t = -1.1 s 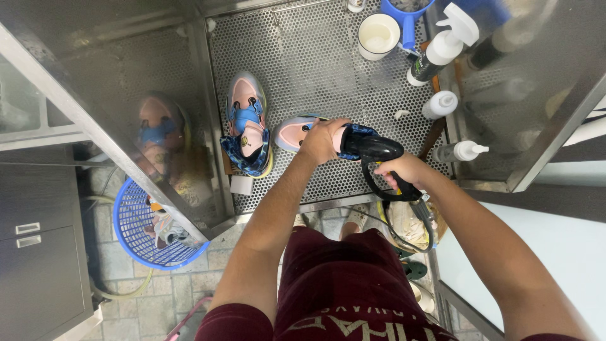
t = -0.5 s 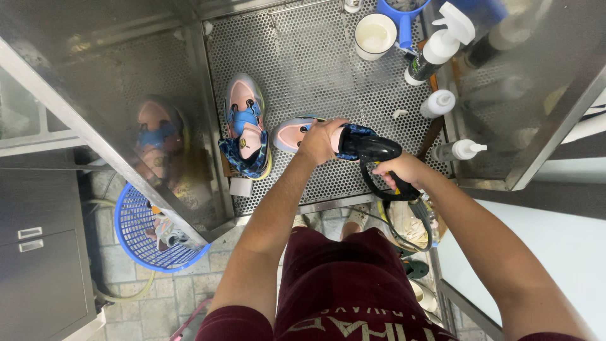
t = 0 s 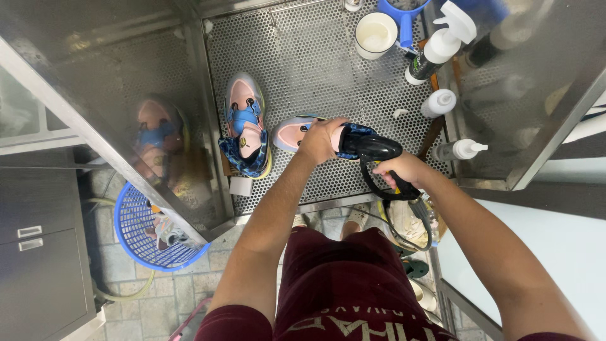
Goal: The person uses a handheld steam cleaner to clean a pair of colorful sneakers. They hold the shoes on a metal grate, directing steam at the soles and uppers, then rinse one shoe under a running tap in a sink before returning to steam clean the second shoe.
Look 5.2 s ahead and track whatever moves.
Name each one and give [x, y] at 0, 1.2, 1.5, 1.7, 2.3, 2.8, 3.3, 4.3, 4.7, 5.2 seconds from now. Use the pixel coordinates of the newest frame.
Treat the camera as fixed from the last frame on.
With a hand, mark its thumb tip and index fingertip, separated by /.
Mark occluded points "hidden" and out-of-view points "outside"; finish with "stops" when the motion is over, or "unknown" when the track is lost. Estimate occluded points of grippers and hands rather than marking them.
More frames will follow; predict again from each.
pink and blue sneaker: [322, 138] [321, 137] [320, 137] [321, 138] [319, 137] [332, 138] [337, 138] [327, 118] [324, 119] [328, 114]
black steam cleaner gun: [383, 154] [383, 154] [382, 154] [382, 154] [381, 154] [411, 173] [435, 173] [420, 168] [405, 165] [401, 167]
left hand: [344, 154]/[350, 125] [341, 156]/[349, 124] [342, 155]/[349, 124] [341, 155]/[348, 124] [341, 155]/[348, 123] [327, 158]/[332, 117] [331, 135]/[341, 142] [340, 136]/[307, 108] [339, 136]/[309, 107] [343, 132]/[308, 106]
right hand: [374, 171]/[384, 173] [375, 171]/[385, 172] [375, 171]/[384, 173] [374, 171]/[385, 173] [373, 171]/[384, 173] [405, 197]/[407, 192] [423, 202]/[423, 194] [407, 187]/[412, 195] [390, 182]/[395, 191] [387, 187]/[391, 194]

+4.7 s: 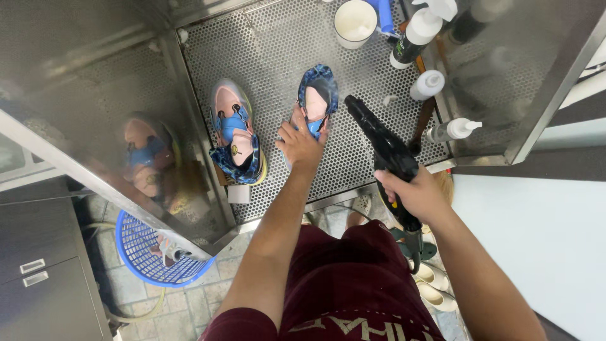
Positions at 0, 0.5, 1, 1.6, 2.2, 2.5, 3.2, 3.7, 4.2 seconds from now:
pink and blue sneaker: [311, 116] [314, 110] [322, 115] [339, 124] [334, 121] [328, 99] stops
black steam cleaner gun: [392, 154] [389, 157] [403, 166] [420, 187] [414, 180] [411, 182] [405, 173] [416, 167] [423, 165]
left hand: [327, 131]/[293, 105] [331, 127]/[293, 105] [331, 139]/[307, 128] [334, 103]/[323, 93] [328, 104]/[338, 105] [306, 86]/[322, 82] [309, 88]/[321, 86] [311, 87]/[324, 79] [312, 85]/[323, 78]
right hand: [379, 174]/[385, 182] [377, 179]/[383, 185] [390, 186]/[394, 187] [416, 215]/[422, 210] [407, 203]/[414, 207] [404, 208]/[410, 210] [395, 197]/[403, 203] [403, 189]/[409, 195] [411, 185]/[415, 190]

